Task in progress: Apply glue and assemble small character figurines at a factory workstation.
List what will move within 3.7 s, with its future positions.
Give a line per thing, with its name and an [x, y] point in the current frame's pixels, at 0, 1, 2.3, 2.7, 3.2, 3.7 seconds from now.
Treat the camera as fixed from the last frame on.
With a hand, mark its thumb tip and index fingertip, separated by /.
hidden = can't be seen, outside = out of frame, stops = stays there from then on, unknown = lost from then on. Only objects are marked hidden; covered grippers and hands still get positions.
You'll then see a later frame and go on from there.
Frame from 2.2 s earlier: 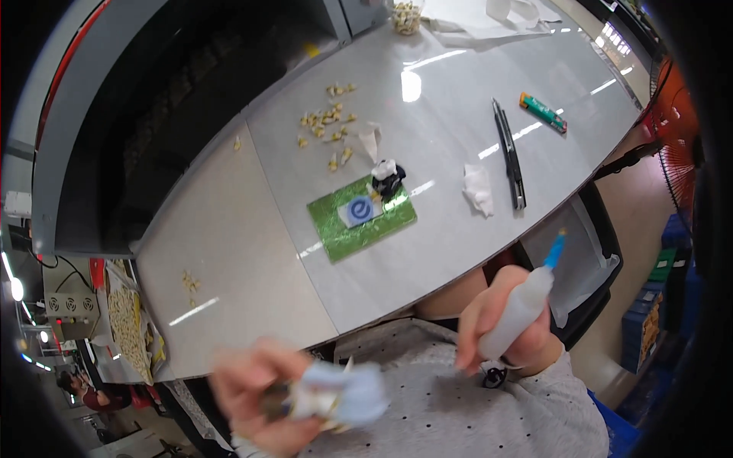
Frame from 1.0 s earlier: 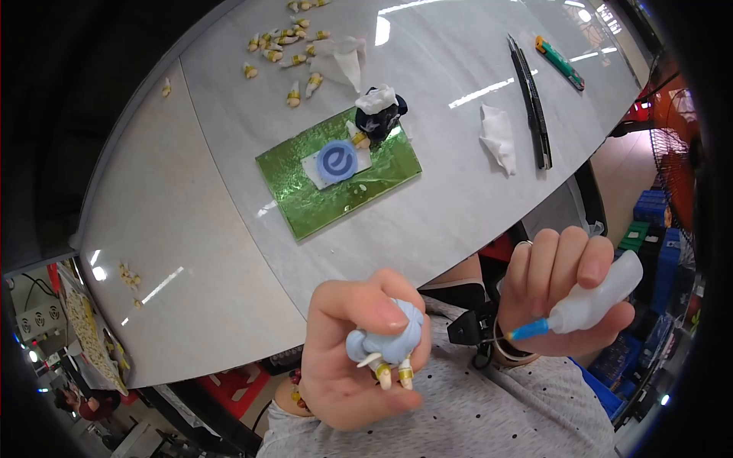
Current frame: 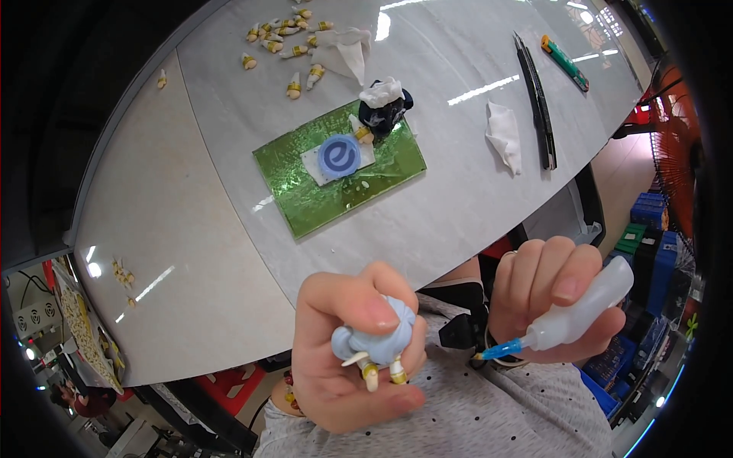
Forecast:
white glue bottle with blue needle tip: [577, 311] [543, 373] [593, 87] stops
black utility knife: [538, 105] [538, 105] [637, 154] [588, 302] [556, 327] [574, 325]
blue-haired elf figurine: [377, 339] [382, 332] [392, 363] [400, 361] [421, 353] [433, 360]
left hand: [420, 413]/[372, 313] [430, 400]/[371, 297] [431, 430]/[406, 333] [436, 420]/[414, 318] [462, 419]/[440, 318] [452, 416]/[472, 324]
right hand: [625, 330]/[560, 293] [555, 411]/[517, 351] [659, 196]/[641, 126] [639, 345]/[602, 322] [515, 354]/[507, 340] [507, 358]/[512, 353]

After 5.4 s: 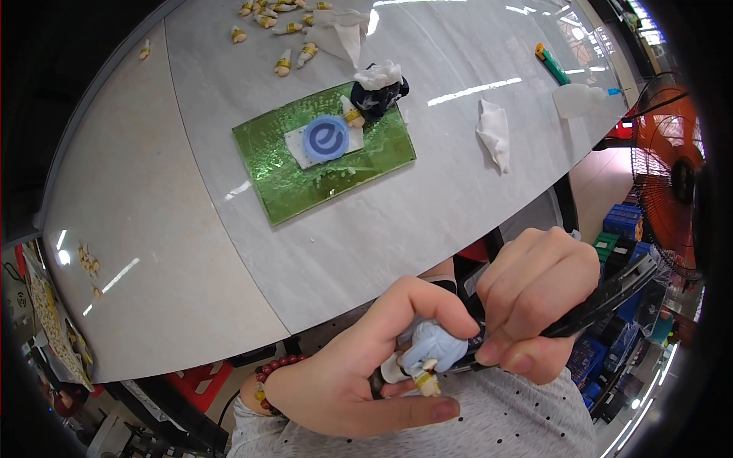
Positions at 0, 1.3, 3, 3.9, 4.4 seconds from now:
white glue bottle with blue needle tip: [578, 100] [578, 100] [578, 100] [569, 256] [556, 229]
black utility knife: [569, 321] [556, 115] [525, 104] stops
blue-haired elf figurine: [424, 356] [409, 352] hidden hidden hidden
blue-haired elf figurine: hidden hidden hidden [367, 331] [405, 331]
left hand: [452, 411]/[468, 325] [432, 412]/[429, 312] unknown
right hand: [499, 361]/[499, 349] [557, 114]/[550, 80] [591, 172]/[594, 171] [588, 290]/[499, 230] [594, 242]/[516, 183]

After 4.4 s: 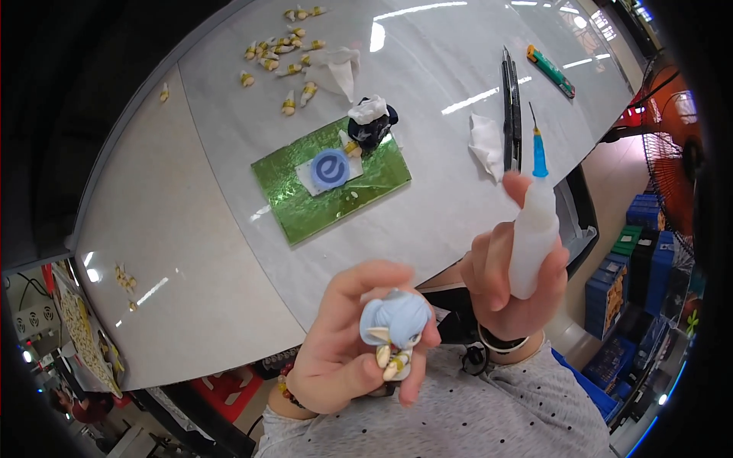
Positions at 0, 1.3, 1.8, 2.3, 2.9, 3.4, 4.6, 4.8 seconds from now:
white glue bottle with blue needle tip: [534, 235] [547, 367] [581, 102] [575, 97] stops
black utility knife: [512, 113] [512, 113] [512, 113] [522, 113] [570, 322] [539, 341] [543, 353] [547, 348]
blue-haired elf figurine: [394, 331] [361, 329] [332, 331] [356, 349] [387, 358] [388, 357] [412, 363] [415, 362]
left hand: [371, 374]/[395, 269] [392, 394]/[347, 303] [338, 415]/[311, 310] [387, 409]/[334, 333] [419, 414]/[391, 332] [422, 404]/[404, 322] [430, 412]/[452, 342] [433, 413]/[456, 344]
right hand: [578, 244]/[498, 194] [561, 417]/[539, 356] [579, 100]/[591, 89] [525, 118]/[518, 80] [635, 346]/[585, 308] [541, 376]/[517, 337] [495, 400]/[490, 381] [496, 400]/[489, 382]

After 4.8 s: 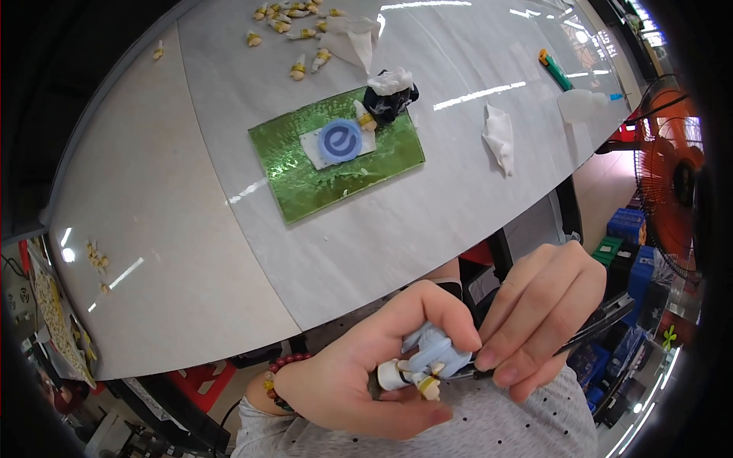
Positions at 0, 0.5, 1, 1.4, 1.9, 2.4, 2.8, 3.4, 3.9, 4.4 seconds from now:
black utility knife: [565, 341] [569, 337] [569, 338] [568, 338] [567, 340] [564, 340] [558, 347] [592, 248] [518, 117] [518, 117]
blue-haired elf figurine: [424, 358] [424, 356] [423, 355] [423, 355] [421, 356] [419, 355] [412, 353] [399, 333] [407, 347] [614, 216]
left hand: [442, 412]/[470, 339] [440, 413]/[465, 342] [443, 407]/[458, 337] [441, 408]/[458, 340] [439, 407]/[459, 339] [426, 414]/[453, 338] [431, 403]/[453, 334] [412, 393]/[407, 282] [398, 420]/[401, 313] outside/[150, 452]
right hand: [510, 396]/[507, 377] [506, 395]/[505, 377] [506, 391]/[504, 373] [504, 394]/[501, 377] [501, 392]/[502, 376] [502, 393]/[498, 375] [512, 394]/[514, 367] [589, 241]/[592, 234] [561, 138]/[553, 96] [596, 218]/[601, 207]

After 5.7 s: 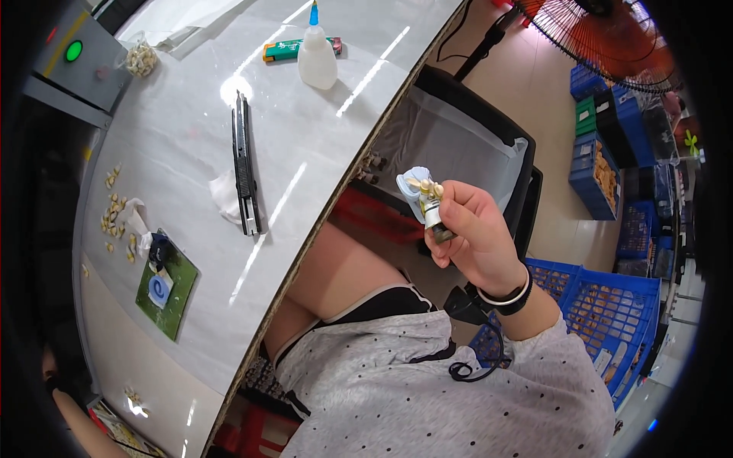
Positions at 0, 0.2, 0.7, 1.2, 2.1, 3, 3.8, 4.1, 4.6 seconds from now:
white glue bottle with blue needle tip: [317, 58] [317, 58] [317, 58] [317, 58] [317, 58] [317, 58] [322, 64] [256, 203] [289, 401]
blue-haired elf figurine: [424, 199] [422, 207] [398, 151] hidden hidden hidden hidden hidden hidden
blue-haired elf figurine: hidden hidden hidden [69, 399] [268, 387] [269, 372] [225, 399] [224, 397] [216, 378]
left hand: [42, 326]/[38, 316] [41, 333]/[37, 323] [38, 343]/[33, 332] [90, 439]/[85, 423] [317, 433]/[226, 390] [273, 405]/[253, 329] [267, 440]/[209, 381] [273, 436]/[207, 380] [261, 418]/[197, 349]
right hand: [446, 201]/[442, 216] [444, 196]/[435, 221] [413, 162]/[415, 159] [387, 147]/[390, 136] [294, 376]/[252, 347] [263, 385]/[241, 302] [327, 48]/[339, 29] [328, 174]/[270, 112] outside/[272, 382]

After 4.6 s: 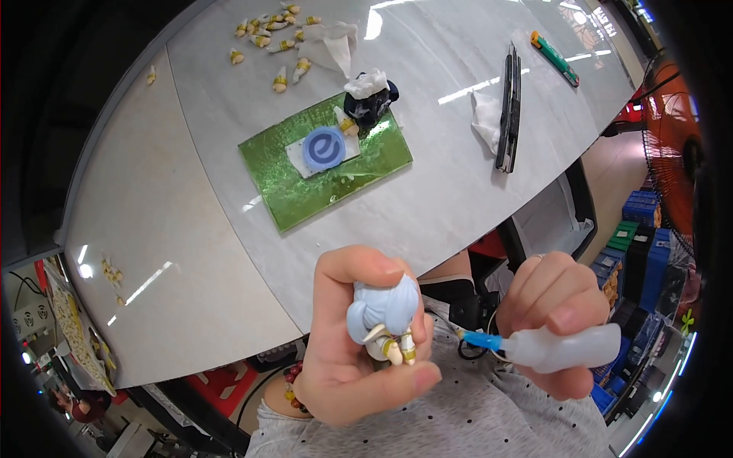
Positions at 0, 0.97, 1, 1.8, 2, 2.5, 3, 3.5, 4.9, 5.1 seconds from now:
white glue bottle with blue needle tip: [559, 348] [604, 113] [598, 104] [580, 86] stops
black utility knife: [508, 110] [508, 110] [508, 110] [637, 122] [613, 236] [540, 341] [547, 321] [564, 327] [554, 333] [555, 334]
blue-haired elf figurine: [385, 317] [368, 327] [370, 325] [388, 356] [390, 358] [416, 350] [426, 348] [436, 357] [441, 342] [443, 342]
left hand: [428, 382]/[381, 266] [402, 409]/[376, 270] [394, 409]/[374, 267] [424, 422]/[398, 311] [427, 424]/[405, 311] [450, 408]/[441, 300] [459, 414]/[453, 304] [459, 413]/[479, 323] [473, 411]/[476, 302] [472, 411]/[476, 307]
right hand: [560, 412]/[547, 328] [612, 130]/[621, 109] [597, 104]/[609, 91] [681, 206]/[639, 90] [663, 313]/[631, 261] [557, 362]/[530, 340] [530, 339]/[516, 331] [530, 352]/[531, 346] [509, 353]/[519, 343] [506, 353]/[523, 342]

